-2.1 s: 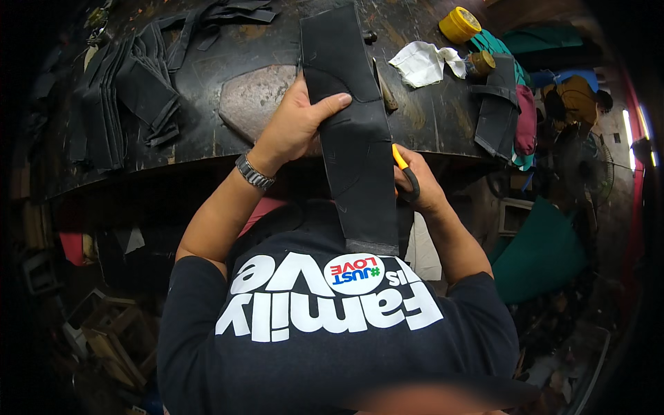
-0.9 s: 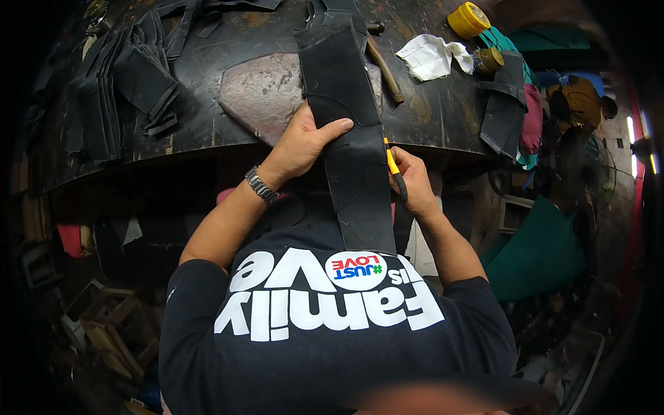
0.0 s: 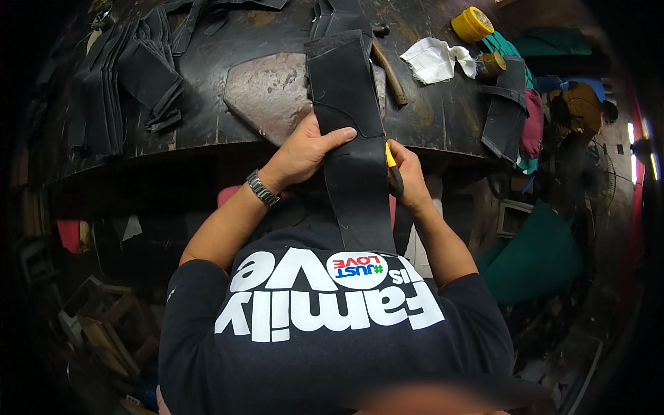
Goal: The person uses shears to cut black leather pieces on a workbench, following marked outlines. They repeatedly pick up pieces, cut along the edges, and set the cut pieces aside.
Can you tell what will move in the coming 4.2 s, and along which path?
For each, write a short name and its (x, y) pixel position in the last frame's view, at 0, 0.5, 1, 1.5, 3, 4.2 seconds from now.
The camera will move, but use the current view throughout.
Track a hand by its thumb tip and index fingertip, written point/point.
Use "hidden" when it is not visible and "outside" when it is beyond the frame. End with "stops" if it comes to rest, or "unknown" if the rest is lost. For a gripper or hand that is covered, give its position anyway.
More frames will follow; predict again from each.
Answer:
yellow and black shears: (389, 151) (391, 150) (394, 145) (407, 121) (469, 160) (395, 112)
black leather piece: (353, 143) (355, 146) (360, 154) (354, 150) (385, 176) (462, 101)
black leather piece: (340, 17) (340, 17) (340, 17) (340, 17) (340, 17) (348, 33)
left hand: (351, 130)/(354, 110) (356, 139)/(362, 120) (359, 146)/(366, 130) (352, 138)/(359, 122) (326, 74)/(356, 34) (356, 76)/(333, 31)
right hand: (371, 160)/(380, 160) (372, 156)/(381, 154) (371, 148)/(381, 146) (385, 146)/(387, 143) (444, 202)/(437, 172) (382, 139)/(390, 131)

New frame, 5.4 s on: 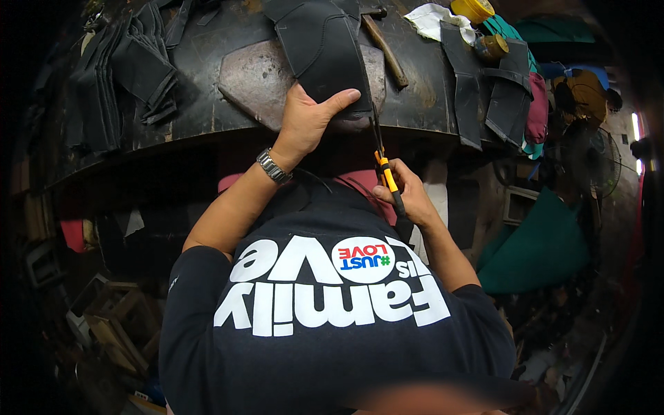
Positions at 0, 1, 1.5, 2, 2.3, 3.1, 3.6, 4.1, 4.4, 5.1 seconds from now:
yellow and black shears: (383, 161) (383, 156) (381, 152) (377, 146) (375, 142) (382, 155) (381, 157) (377, 152) (379, 149) (381, 155)
black leather piece: (322, 41) (322, 48) (320, 48) (319, 52) (320, 56) (320, 63) (319, 67) (318, 70) (322, 77) (322, 89)
left hand: (354, 95)/(351, 75) (355, 97)/(351, 77) (352, 96)/(348, 77) (350, 101)/(346, 83) (351, 106)/(349, 89) (344, 108)/(339, 86) (343, 111)/(339, 90) (340, 119)/(340, 95) (346, 131)/(346, 112) (332, 113)/(331, 91)
right hand: (370, 191)/(381, 175) (366, 181)/(387, 180) (366, 180)/(386, 177) (360, 175)/(381, 173) (355, 170)/(377, 170) (359, 174)/(373, 167) (357, 177)/(379, 176) (356, 177)/(366, 168) (359, 174)/(368, 166) (364, 178)/(372, 171)

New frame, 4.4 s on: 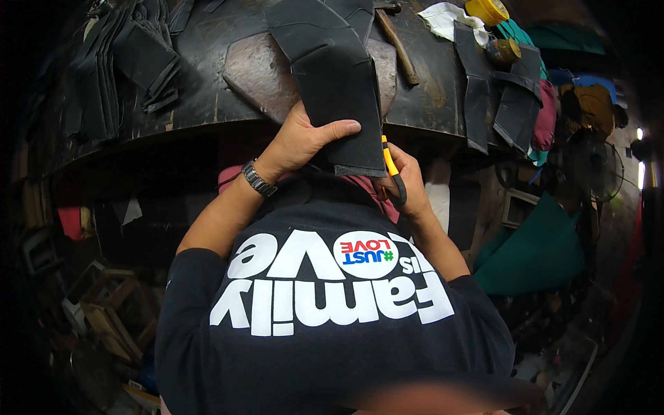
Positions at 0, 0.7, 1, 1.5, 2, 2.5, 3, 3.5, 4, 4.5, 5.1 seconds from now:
yellow and black shears: (386, 147) (388, 154) (386, 155) (383, 153) (375, 155) (376, 154) (377, 154) (382, 141) (388, 127) (413, 146) (397, 165)
black leather piece: (332, 71) (331, 83) (330, 85) (331, 97) (326, 101) (328, 104) (332, 108) (337, 104) (345, 93) (363, 113) (351, 124)
left hand: (355, 128)/(355, 108) (341, 109)/(341, 85) (339, 112)/(338, 89) (341, 113)/(342, 97) (334, 96)/(330, 75) (339, 101)/(336, 80) (344, 106)/(341, 86) (353, 114)/(352, 92) (359, 91)/(360, 76) (361, 63)/(373, 71) (341, 91)/(339, 64)
right hand: (364, 172)/(374, 164) (370, 176)/(378, 169) (364, 180)/(377, 174) (365, 182)/(370, 161) (358, 183)/(363, 166) (358, 182)/(364, 163) (356, 179)/(361, 163) (361, 160)/(365, 147) (367, 150)/(370, 138) (383, 148)/(383, 145) (371, 168)/(375, 154)

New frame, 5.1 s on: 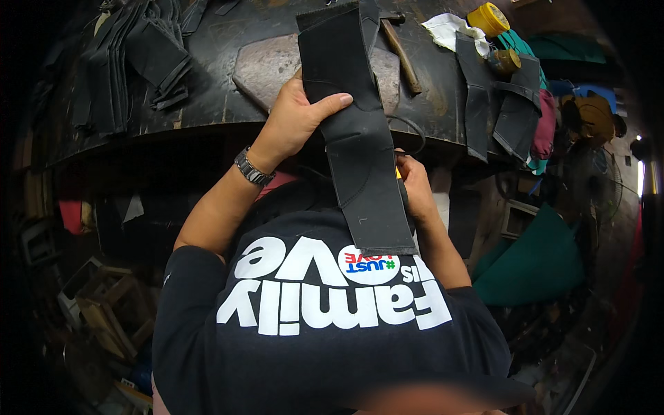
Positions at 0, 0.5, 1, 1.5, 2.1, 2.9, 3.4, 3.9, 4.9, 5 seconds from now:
yellow and black shears: (398, 171) (403, 165) (403, 167) (400, 154) (404, 150) (405, 159) (405, 148) (403, 149) (406, 150) (401, 135)
black leather piece: (355, 129) (357, 127) (358, 128) (355, 129) (364, 138) (366, 141) (369, 146) (369, 148) (374, 154) (369, 148)
left hand: (347, 97)/(345, 71) (346, 94)/(348, 73) (347, 96)/(348, 74) (341, 92)/(345, 74) (358, 108)/(361, 88) (361, 111)/(363, 88) (366, 117)/(369, 94) (366, 120)/(369, 101) (375, 133)/(379, 119) (367, 123)/(370, 108)
right hand: (373, 174)/(377, 160) (377, 171)/(381, 155) (380, 173)/(384, 162) (382, 165)/(388, 157) (384, 159)/(382, 140) (380, 160)/(386, 148) (381, 155)/(385, 138) (384, 155)/(391, 150) (381, 149)/(387, 140) (381, 153)/(386, 146)

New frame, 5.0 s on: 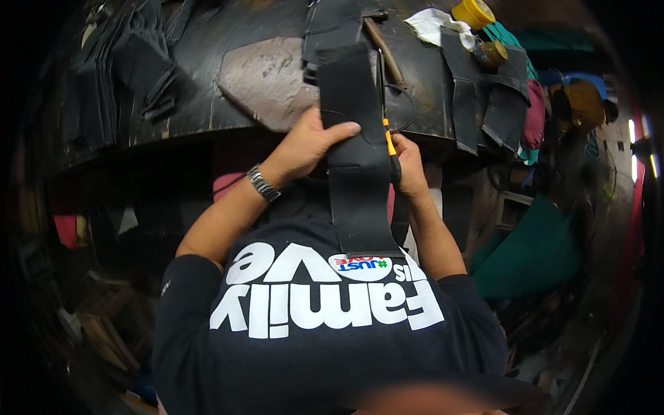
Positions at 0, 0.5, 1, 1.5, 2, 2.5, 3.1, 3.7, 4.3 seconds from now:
yellow and black shears: (388, 133) (378, 200) (353, 181) (344, 179) (356, 155) (371, 158) stops
black leather piece: (357, 147) (356, 69) (410, 48) stops
black leather piece: (334, 23) (334, 23) (334, 23) (341, 24) (333, 29) (335, 40) (326, 54) stops
left hand: (353, 123)/(356, 107) outside (356, 27)/outside (347, 48)/outside (337, 49)/(308, 24) (352, 79)/(336, 37) (348, 92)/(324, 54) (350, 94)/(324, 53) (352, 98)/(327, 58)
right hand: (369, 152)/(374, 144) (359, 185)/(362, 180) (349, 214)/(362, 196) (341, 211)/(353, 181) (344, 186)/(355, 176) (356, 185)/(362, 169) (358, 186)/(371, 170) (355, 185)/(375, 178) (353, 182)/(375, 183)

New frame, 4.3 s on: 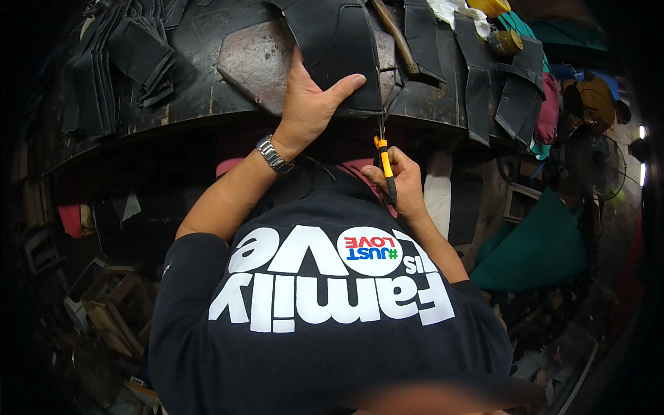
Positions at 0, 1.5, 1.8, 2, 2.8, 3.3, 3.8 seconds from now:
black leather piece: (335, 39) (340, 55) (341, 57) (332, 67) (337, 76) (335, 80) (336, 90)
left hand: (360, 82)/(334, 39) (363, 104)/(343, 58) (364, 102)/(352, 65) (347, 84)/(347, 65) (357, 109)/(354, 88) (354, 112)/(351, 92) (355, 126)/(355, 104)
right hand: (360, 170)/(383, 171) (363, 162)/(374, 157) (365, 165)/(379, 161) (367, 172)/(376, 162) (367, 173)/(376, 160) (366, 175)/(388, 171) (364, 167)/(370, 157)

